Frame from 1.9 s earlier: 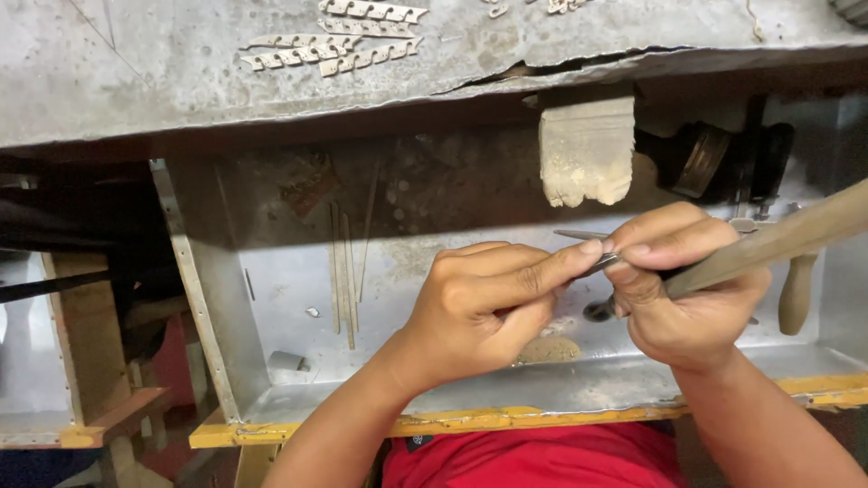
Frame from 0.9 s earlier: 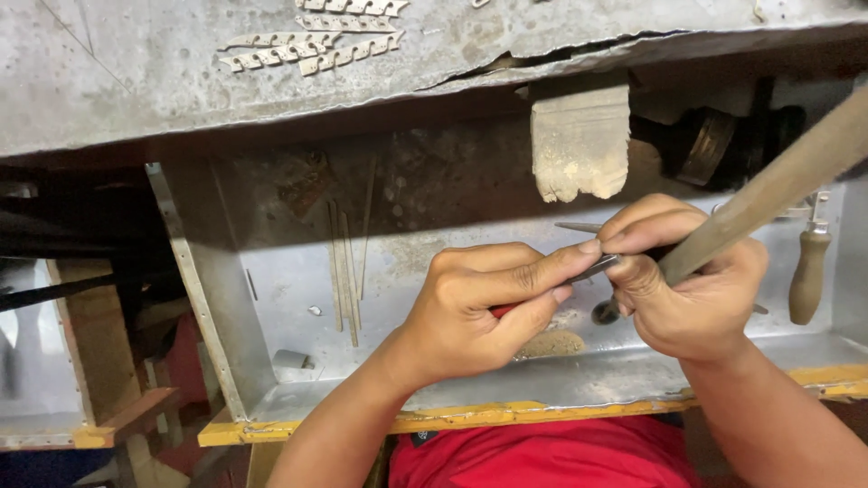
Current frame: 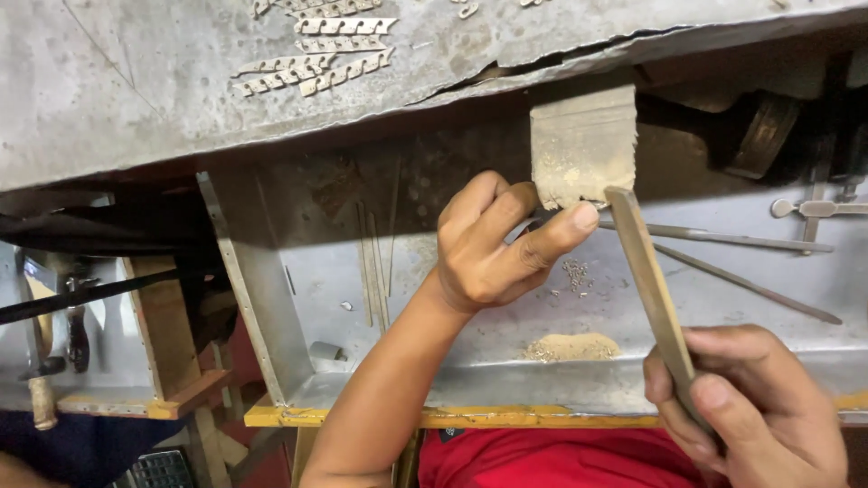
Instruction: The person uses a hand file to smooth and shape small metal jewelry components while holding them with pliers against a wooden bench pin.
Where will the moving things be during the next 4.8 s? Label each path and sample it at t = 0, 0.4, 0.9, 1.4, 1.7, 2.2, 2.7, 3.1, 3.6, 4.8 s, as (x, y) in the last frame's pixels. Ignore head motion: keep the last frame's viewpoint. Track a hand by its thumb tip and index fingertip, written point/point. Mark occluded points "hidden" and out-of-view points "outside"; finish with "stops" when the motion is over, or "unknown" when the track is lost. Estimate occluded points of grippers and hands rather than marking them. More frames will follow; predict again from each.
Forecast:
large flat hand file with black handle: (660, 314) (616, 207) (640, 233) (689, 292) (605, 212) (619, 212) (685, 267) (715, 247) (601, 213) (601, 203)
left hand: (546, 222)/(589, 213) (556, 217)/(594, 211) (556, 218)/(595, 213) (573, 209)/(597, 213) (561, 208)/(595, 212) (560, 210)/(594, 214) (571, 204)/(596, 212) (580, 202)/(596, 209) (574, 212)/(588, 215) (558, 212)/(601, 209)
right hand: (707, 388)/(687, 331) (683, 289)/(665, 233) (689, 316)/(668, 261) (739, 373)/(716, 313) (680, 293)/(654, 236) (685, 300)/(654, 246) (731, 351)/(713, 308) (774, 350)/(757, 289) (686, 294)/(658, 240) (687, 289)/(666, 234)

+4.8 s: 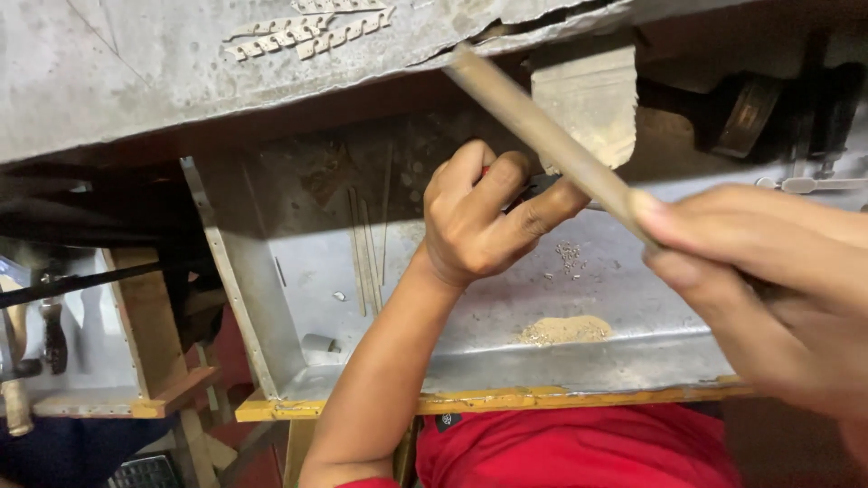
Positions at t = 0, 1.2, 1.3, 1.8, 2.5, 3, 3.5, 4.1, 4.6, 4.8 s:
large flat hand file with black handle: (590, 174) (565, 152) (685, 155) (779, 133) (743, 153) (651, 228) (666, 266) (659, 273) (809, 166) (808, 131)
red-handled pliers: (526, 190) (524, 191) (529, 195) (568, 265) (537, 225) (529, 201) (528, 197) (527, 196) (531, 197) (573, 251)
tiny metal jewelry link: hidden hidden (605, 167) (651, 226) (622, 181) (611, 170) (605, 172) (603, 176) (606, 172) (638, 213)
left hand: (549, 183)/(590, 179) (545, 190)/(592, 179) (539, 199)/(588, 174) (599, 269)/(618, 226) (559, 214)/(596, 192) (534, 202)/(597, 178) (552, 199)/(594, 176) (552, 191)/(594, 185) (544, 201)/(590, 179) (585, 247)/(604, 216)
right hand: (675, 254)/(654, 201) (652, 241)/(633, 183) (664, 236)/(659, 150) (662, 229)/(653, 214) (739, 264)/(716, 157) (682, 321)/(682, 261) (708, 351)/(696, 290) (702, 357)/(688, 290) (659, 233)/(691, 140) (658, 225)/(660, 197)

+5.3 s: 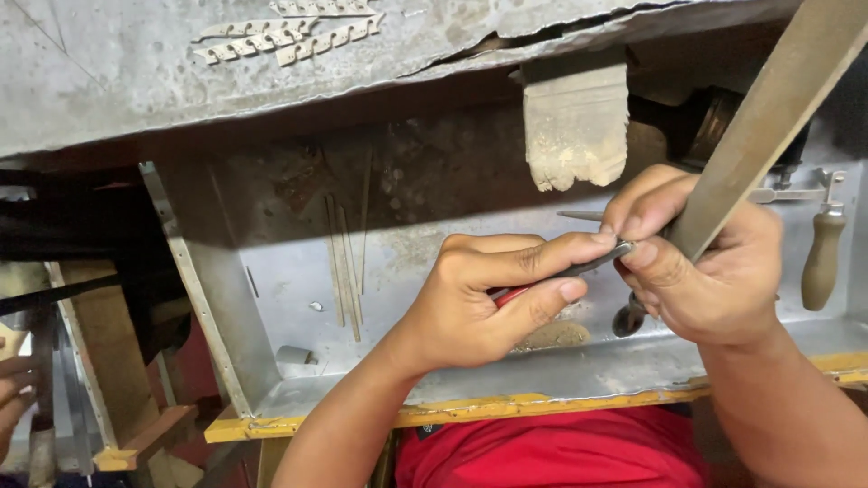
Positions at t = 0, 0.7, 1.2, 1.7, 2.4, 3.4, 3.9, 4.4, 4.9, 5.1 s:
large flat hand file with black handle: (753, 142) (774, 161) (654, 283) (661, 210) (683, 222) (638, 232) (773, 223) (772, 217) (742, 203) (691, 253)
red-handled pliers: (549, 279) (530, 257) (513, 213) (506, 212) (506, 212) (509, 214) (533, 251) (551, 288) (520, 238) (514, 223)
tiny metal jewelry link: (629, 245) (628, 232) (599, 187) hidden hidden hidden (627, 235) (634, 245) (611, 208) (598, 190)
left hand: (579, 288)/(599, 240) (564, 258)/(602, 237) (560, 203)/(591, 197) (561, 191)/(588, 194) (569, 189)/(588, 194) (567, 194)/(590, 193) (547, 246)/(594, 237) (582, 278)/(606, 244) (547, 237)/(586, 217) (541, 210)/(585, 203)
right hand: (632, 249)/(632, 229) (652, 251)/(646, 205) (700, 360)/(678, 305) (686, 276)/(664, 213) (727, 324)/(706, 240) (680, 314)/(670, 245) (642, 231)/(652, 196) (639, 247)/(653, 238) (694, 275)/(691, 178) (723, 347)/(731, 256)

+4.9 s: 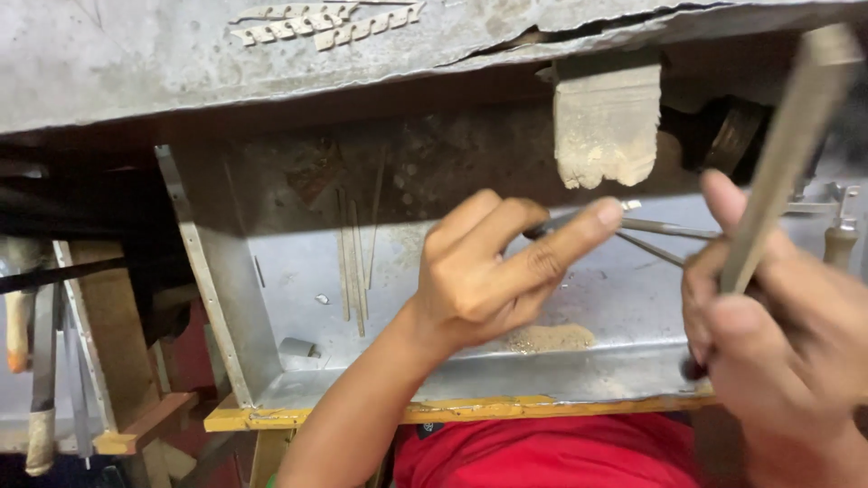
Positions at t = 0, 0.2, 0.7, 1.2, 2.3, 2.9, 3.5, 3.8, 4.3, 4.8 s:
large flat hand file with black handle: (766, 203) (711, 252) (637, 195) (670, 269) (756, 207) (736, 217) (676, 299) stops
red-handled pliers: (537, 232) (531, 217) (531, 201) (531, 201) (502, 233) (396, 305) (553, 271) (577, 275) (470, 248) (429, 191)
wide paintbrush with dark handle: (727, 138) (727, 138) (727, 138) (727, 138) (727, 138) (727, 138) (727, 138) (727, 138) (727, 138) (713, 150)
tiny metal jewelry link: (632, 205) (618, 187) (623, 185) (627, 183) (587, 216) (463, 303) (642, 287) hidden hidden hidden
left hand: (564, 232)/(607, 212) (559, 205)/(605, 199) (573, 194)/(610, 198) (582, 198)/(615, 197) (551, 226)/(565, 228) (434, 282)/(436, 323) (573, 302)/(603, 279) (523, 270)/(575, 256) (460, 237)/(470, 205) (453, 184)/(457, 182)
right hand: (711, 276)/(710, 180) (737, 350)/(748, 258) (678, 289)/(673, 222) (706, 355)/(703, 291) (769, 309)/(783, 218) (742, 259)/(759, 207) (661, 328)/(665, 265) (684, 226)/(675, 223) (861, 59)/(780, 97) (729, 184)/(715, 181)

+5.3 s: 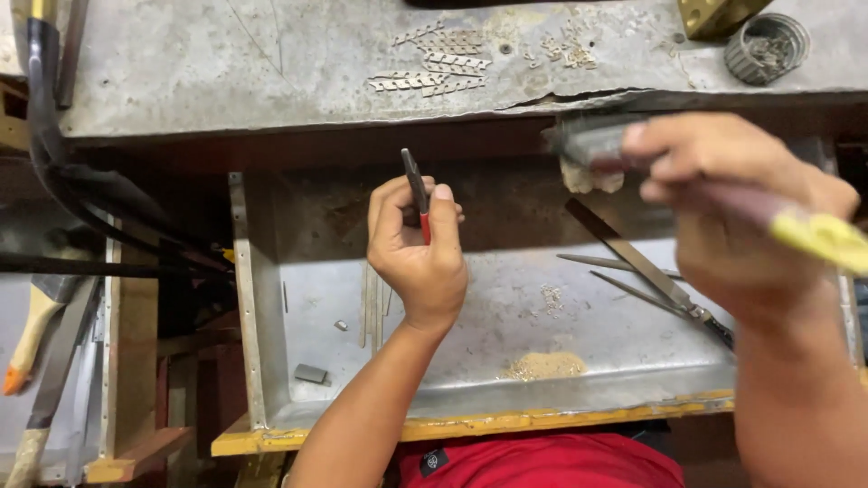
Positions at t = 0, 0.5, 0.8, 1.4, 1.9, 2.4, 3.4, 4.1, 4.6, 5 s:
red-handled pliers: (420, 201) (421, 200) (431, 195) (472, 206) (515, 219) (552, 233) (557, 235) (538, 265) (531, 259) (546, 259)
wide paintbrush with dark handle: (671, 169) (690, 214) (663, 249) (705, 253) stops
left hand: (438, 188)/(440, 193) (438, 190)/(438, 193) (449, 191)/(448, 194) (488, 205)/(493, 220) (528, 218)/(531, 219) (534, 249)/(554, 216) (532, 254)/(551, 221) (551, 252)/(561, 226) (542, 251)/(566, 213) (547, 253)/(575, 214)
right hand: (678, 159)/(677, 175) (704, 248)/(708, 259) (662, 256)/(645, 213) (535, 311)/(545, 312) (563, 268)/(562, 269) (589, 243)/(581, 239) (592, 282)/(613, 259) (585, 293)/(594, 273) (594, 279)/(593, 276) (587, 244)/(586, 241)

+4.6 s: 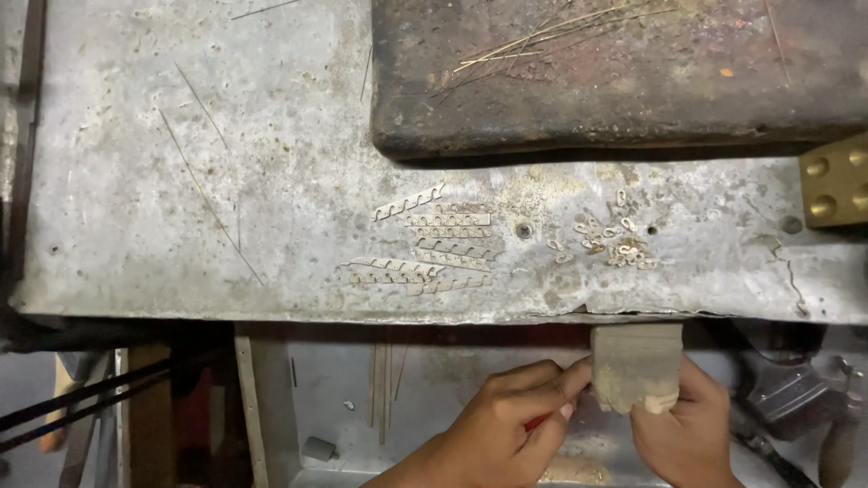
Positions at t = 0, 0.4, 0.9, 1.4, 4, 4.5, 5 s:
large flat hand file with black handle: (739, 428) (739, 428) (739, 428) hidden hidden hidden outside
red-handled pliers: (549, 415) (566, 434) (606, 430) (563, 437) (556, 416) (562, 411) (568, 400)
tiny metal jewelry link: hidden hidden (639, 396) (635, 395) (624, 377) (627, 378) (635, 376)
left hand: (564, 405)/(599, 361) (568, 421)/(607, 385) (571, 427)/(627, 412) (567, 427)/(623, 427) (574, 407)/(622, 389) (577, 409)/(624, 390) (565, 393)/(625, 391)
right hand: (632, 386)/(630, 385) (625, 371)/(624, 360) (639, 395)/(637, 383) (645, 389)/(657, 361) unknown

